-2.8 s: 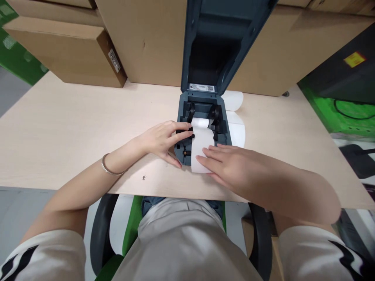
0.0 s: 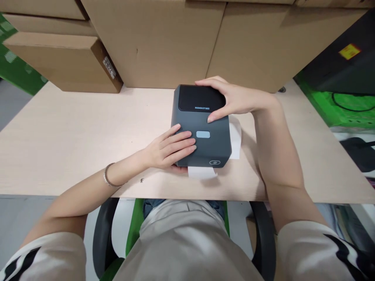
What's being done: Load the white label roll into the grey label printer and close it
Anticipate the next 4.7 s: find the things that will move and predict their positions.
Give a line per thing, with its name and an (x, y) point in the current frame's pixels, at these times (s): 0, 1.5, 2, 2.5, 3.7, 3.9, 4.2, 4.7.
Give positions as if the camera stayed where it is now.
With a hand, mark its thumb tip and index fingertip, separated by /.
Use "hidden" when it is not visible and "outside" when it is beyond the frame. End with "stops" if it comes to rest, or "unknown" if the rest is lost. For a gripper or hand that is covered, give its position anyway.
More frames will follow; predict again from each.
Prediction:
grey label printer with hinged lid: (202, 126) (202, 126) (206, 111) (198, 105) stops
small white paper roll: (195, 125) (195, 125) (195, 125) (195, 125) (195, 127) (198, 120) (215, 100) (250, 102)
left hand: (187, 173)/(195, 154) (193, 174)/(206, 155) (190, 179)/(203, 187) (197, 172)/(200, 171) (183, 175)/(195, 131) (182, 175)/(193, 131) (181, 176)/(191, 129) (181, 175)/(192, 127)
right hand: (203, 119)/(194, 84) (215, 124)/(202, 78) (239, 127)/(215, 72) (221, 60)/(225, 62) (193, 126)/(194, 128) (193, 118)/(193, 126) (218, 104)/(213, 96) (245, 99)/(248, 99)

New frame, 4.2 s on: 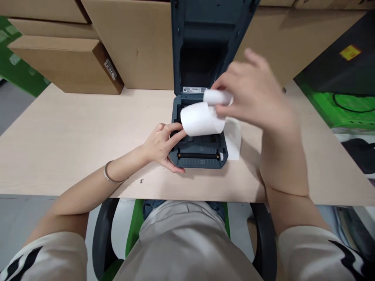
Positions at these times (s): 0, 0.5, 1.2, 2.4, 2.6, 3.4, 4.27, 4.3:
small white paper roll: (214, 101) (250, 103) hidden (246, 105) stops
large white label roll: (228, 101) (228, 101) (225, 101) (223, 85) (223, 80) (194, 118) stops
left hand: (181, 176)/(191, 129) (181, 176)/(192, 128) (182, 176)/(194, 127) (182, 176)/(192, 134) (182, 176)/(191, 133) (180, 176)/(184, 139) (180, 173)/(183, 136) (181, 172)/(183, 135)
right hand: (218, 105)/(213, 98) (246, 100)/(249, 100) (225, 109)/(221, 95) unknown

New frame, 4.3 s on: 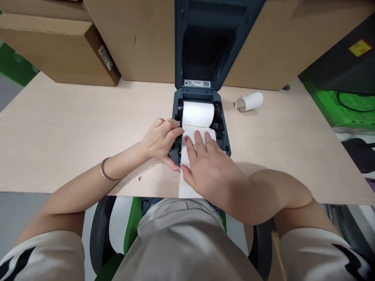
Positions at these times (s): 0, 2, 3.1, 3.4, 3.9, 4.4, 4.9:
grey label printer with hinged lid: (200, 100) hidden (204, 121) (204, 122) (204, 122) (203, 119) (202, 111)
left hand: (180, 170)/(183, 132) (187, 181)/(192, 188) (185, 174)/(194, 182) (193, 174)/(195, 176) (188, 172)/(191, 179) (186, 176)/(198, 186) (189, 175)/(191, 182)

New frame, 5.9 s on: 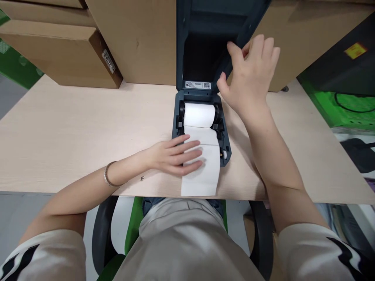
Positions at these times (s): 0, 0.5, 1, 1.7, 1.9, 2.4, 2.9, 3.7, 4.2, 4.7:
small white paper roll: (250, 103) (250, 103) (250, 103) (250, 103) (250, 103) (250, 103) (250, 103) (257, 73) (197, 118) (196, 115)
large white label roll: (199, 116) (197, 115) (206, 87) (269, 89) (261, 89) (264, 97) (248, 100) (255, 98) stops
left hand: (191, 167)/(196, 165) (181, 170)/(195, 132) (178, 172)/(187, 130) (179, 171)/(192, 131) (179, 172)/(192, 131) (178, 172)/(191, 133) (179, 173)/(192, 131) (179, 174)/(193, 131) (179, 171)/(191, 134) (180, 172)/(190, 134)
right hand: (222, 75)/(224, 45) (196, 128)/(193, 111) (207, 105)/(202, 74) (267, 99)/(272, 79) (258, 99)/(262, 81) (261, 104)/(262, 91) (241, 93)/(237, 88) (261, 80)/(262, 69) (201, 117)/(202, 122) (207, 107)/(208, 118)

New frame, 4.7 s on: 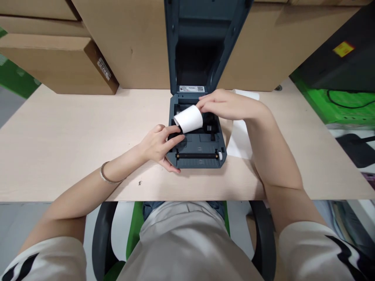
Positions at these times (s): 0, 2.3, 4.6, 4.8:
grey label printer with hinged lid: (196, 105) (196, 105) (199, 130) (199, 130)
small white paper roll: (190, 119) (192, 126) hidden hidden
left hand: (177, 175)/(186, 137) (177, 175)/(186, 136) (182, 176)/(186, 155) (187, 173)/(190, 149)
right hand: (200, 110)/(202, 121) (203, 150)/(201, 157) (213, 164)/(202, 127) (215, 165)/(201, 128)

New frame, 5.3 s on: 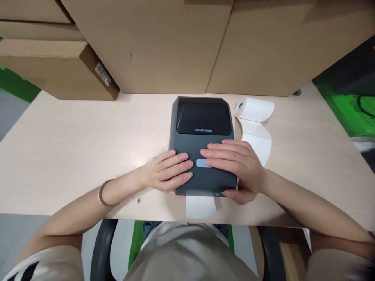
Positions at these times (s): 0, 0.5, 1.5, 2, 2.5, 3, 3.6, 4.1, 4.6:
grey label printer with hinged lid: (203, 146) (203, 145) (206, 139) (201, 117) stops
small white paper roll: hidden hidden hidden (196, 140) (196, 140) (196, 140) (195, 138) (220, 123) (250, 104)
left hand: (186, 190)/(187, 178) (183, 198)/(190, 177) (182, 186)/(188, 171) (186, 190)/(191, 197) (179, 215)/(185, 242) (158, 156)/(167, 136) (170, 157)/(186, 141) (170, 152)/(178, 144) (172, 153)/(178, 145)
right hand: (221, 193)/(203, 161) (217, 190)/(201, 162) (229, 194)/(235, 154) outside unknown

